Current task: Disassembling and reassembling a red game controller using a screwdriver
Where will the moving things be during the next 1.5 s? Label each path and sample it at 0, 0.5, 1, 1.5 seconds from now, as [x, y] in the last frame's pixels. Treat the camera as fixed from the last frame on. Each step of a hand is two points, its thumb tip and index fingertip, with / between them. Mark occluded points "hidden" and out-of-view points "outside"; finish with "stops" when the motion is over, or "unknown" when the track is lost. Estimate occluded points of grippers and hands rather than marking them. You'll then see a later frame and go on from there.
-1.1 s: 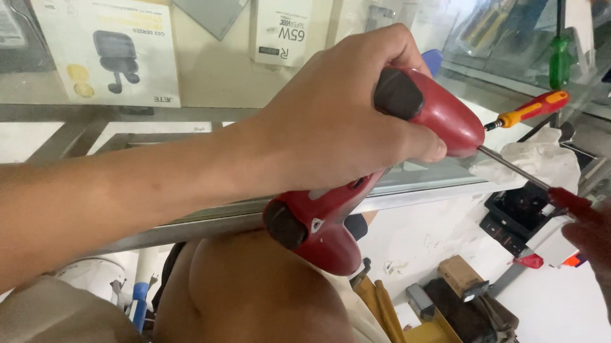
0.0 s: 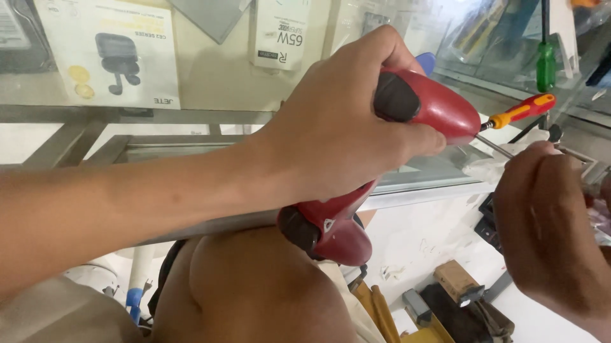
red game controller: [361, 183] [393, 163] [389, 189] [404, 169]
red-handled screwdriver: [506, 153] [491, 140] [504, 168] [522, 208]
left hand: [438, 143]/[411, 94] [442, 139]/[413, 101] [480, 159]/[456, 93] [527, 162]/[481, 141]
right hand: [542, 180]/[554, 148] [513, 155]/[506, 155] [501, 168]/[539, 126] [500, 109]/[512, 98]

